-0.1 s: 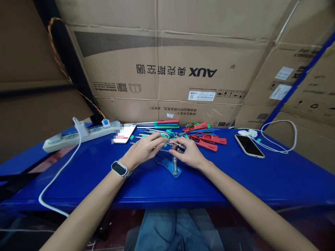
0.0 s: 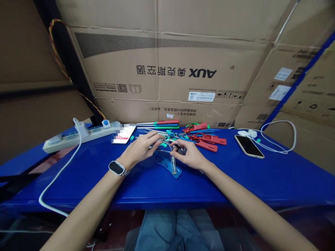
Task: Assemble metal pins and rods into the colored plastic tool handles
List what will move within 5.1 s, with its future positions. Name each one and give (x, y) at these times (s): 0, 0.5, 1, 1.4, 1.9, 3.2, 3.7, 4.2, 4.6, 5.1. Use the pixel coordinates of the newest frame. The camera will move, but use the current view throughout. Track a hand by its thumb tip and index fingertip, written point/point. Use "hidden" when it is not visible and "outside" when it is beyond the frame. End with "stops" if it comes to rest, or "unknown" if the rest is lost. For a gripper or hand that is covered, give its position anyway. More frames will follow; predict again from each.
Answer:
blue plastic handle shell: (169, 165) (169, 165) (169, 165) (169, 165) (162, 163) (169, 160) (179, 162) stops
clear plastic cylinder with thin tube: (173, 165) (168, 159) (163, 152) (167, 152) (169, 159) (177, 148) hidden hidden hidden hidden
small metal pin: (165, 141) (159, 134) hidden hidden hidden hidden hidden hidden hidden hidden
left hand: (162, 142)/(165, 141) (157, 138)/(160, 136) (156, 134)/(157, 134) (156, 139)/(156, 140) (157, 148)/(157, 150) (154, 148)/(155, 150) (150, 149)/(153, 147) (133, 176)/(131, 182) (141, 171)/(144, 172) (143, 173)/(140, 178)
right hand: (170, 153)/(169, 148) (164, 153)/(171, 147) (161, 158)/(167, 153) (167, 158)/(168, 158) (177, 164)/(173, 168) (175, 148)/(171, 144) (142, 173)/(144, 174) (151, 160)/(153, 162) (155, 147)/(155, 150) (147, 179)/(147, 178)

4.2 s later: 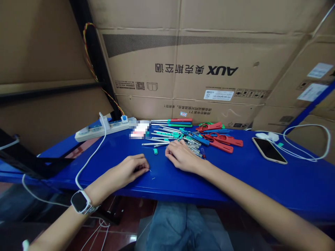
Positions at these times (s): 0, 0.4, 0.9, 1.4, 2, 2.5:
left hand: (150, 168)/(148, 173) (157, 165)/(159, 165) (158, 166)/(156, 170) (166, 146)/(165, 149) (142, 168)/(142, 173) (156, 152)/(156, 156)
right hand: (166, 155)/(168, 157) (169, 143)/(169, 146) (162, 172)/(163, 172) (172, 165)/(173, 167) (159, 172)/(162, 174) (159, 168)/(162, 169)

